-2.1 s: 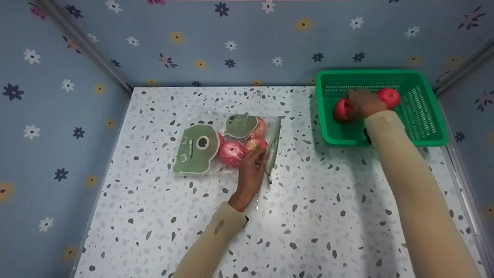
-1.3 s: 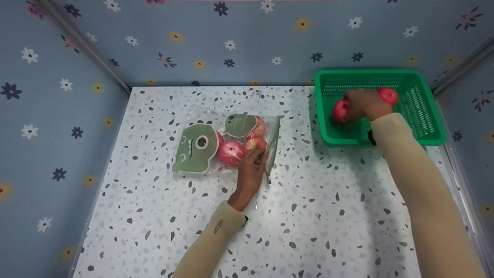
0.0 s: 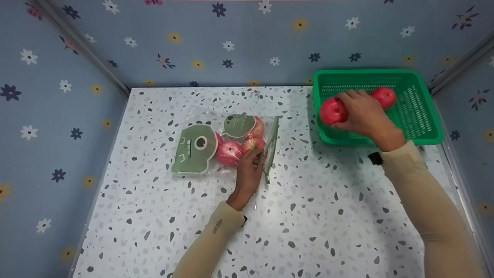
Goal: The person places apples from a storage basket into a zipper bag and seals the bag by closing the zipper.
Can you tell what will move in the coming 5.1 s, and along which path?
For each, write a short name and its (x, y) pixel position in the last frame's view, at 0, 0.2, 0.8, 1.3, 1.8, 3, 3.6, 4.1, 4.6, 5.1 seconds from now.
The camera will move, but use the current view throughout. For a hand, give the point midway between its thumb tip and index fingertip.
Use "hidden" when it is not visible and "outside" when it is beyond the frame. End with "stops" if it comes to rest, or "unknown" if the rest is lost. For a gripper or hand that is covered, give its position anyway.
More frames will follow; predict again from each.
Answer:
red apple: (333, 112) (329, 115) (304, 133) (290, 146) (282, 153) (270, 151) (267, 151) (265, 150) (260, 149) (254, 149)
right hand: (330, 110) (325, 113) (300, 132) (286, 144) (277, 150) (266, 147) (264, 148) (264, 148) (260, 148) (259, 150)

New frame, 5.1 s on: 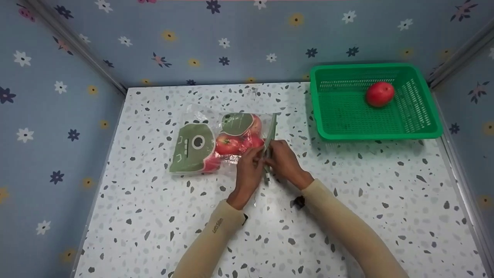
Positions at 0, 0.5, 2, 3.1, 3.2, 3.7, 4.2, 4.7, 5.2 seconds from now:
right hand: (257, 148) (259, 145) (345, 100) (375, 87) (376, 87) (379, 85) (377, 91) (374, 94) (372, 95)

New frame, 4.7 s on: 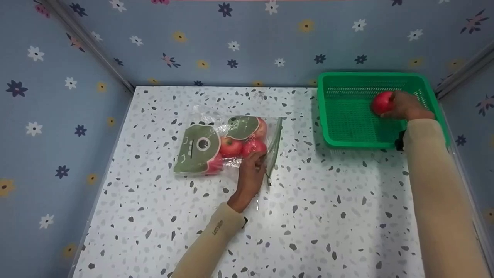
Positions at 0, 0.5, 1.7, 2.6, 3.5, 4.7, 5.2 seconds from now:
red apple: (384, 103) (382, 107) (373, 120) (361, 114) (328, 125) (285, 159) (279, 157)
right hand: (381, 102) (379, 104) (367, 114) (357, 111) (323, 123) (280, 156) (274, 153)

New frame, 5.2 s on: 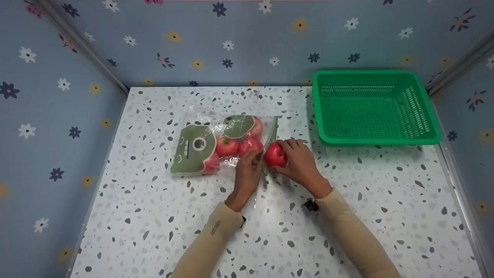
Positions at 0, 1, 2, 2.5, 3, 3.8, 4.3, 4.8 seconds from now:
red apple: (276, 155) (270, 153) (265, 150) (259, 148) (256, 148) stops
right hand: (270, 151) (263, 149) (262, 147) (259, 149) (259, 151) (260, 148) (273, 126) (271, 118)

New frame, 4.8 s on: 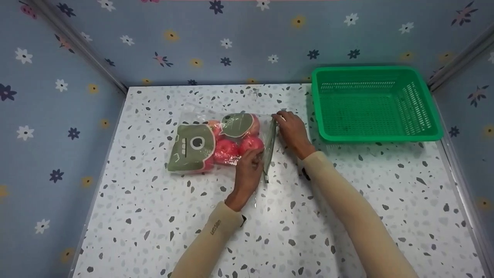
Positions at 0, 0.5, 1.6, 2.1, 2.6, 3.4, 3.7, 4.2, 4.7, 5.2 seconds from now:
clear zipper bag with green cartoon print: (222, 143) (222, 143) (222, 143) (221, 143) (221, 143) (225, 141) (227, 138) (231, 134) (241, 128) (254, 125)
left hand: (258, 151) (258, 151) (257, 173) (255, 171) (252, 174) (245, 157) (238, 150) (226, 136) (219, 124) (216, 115)
right hand: (270, 116) (272, 112) (271, 111) (271, 111) (272, 111) (277, 107) (279, 104) (286, 101) (295, 95) (307, 92)

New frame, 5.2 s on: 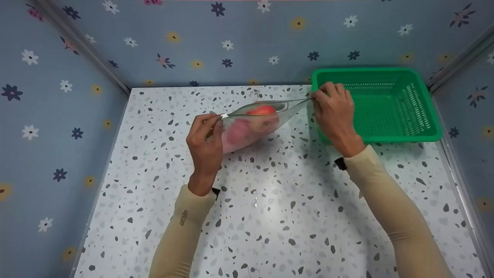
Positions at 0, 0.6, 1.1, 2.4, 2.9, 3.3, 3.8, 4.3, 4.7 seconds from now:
clear zipper bag with green cartoon print: (255, 125) (264, 121) (275, 120) (284, 123) stops
left hand: (217, 115) (217, 106) (219, 98) (232, 95) (235, 96) (237, 97) (238, 98) stops
right hand: (307, 92) (323, 84) (338, 77) (346, 76) (274, 87) (238, 90) (238, 92) (244, 92) (256, 90)

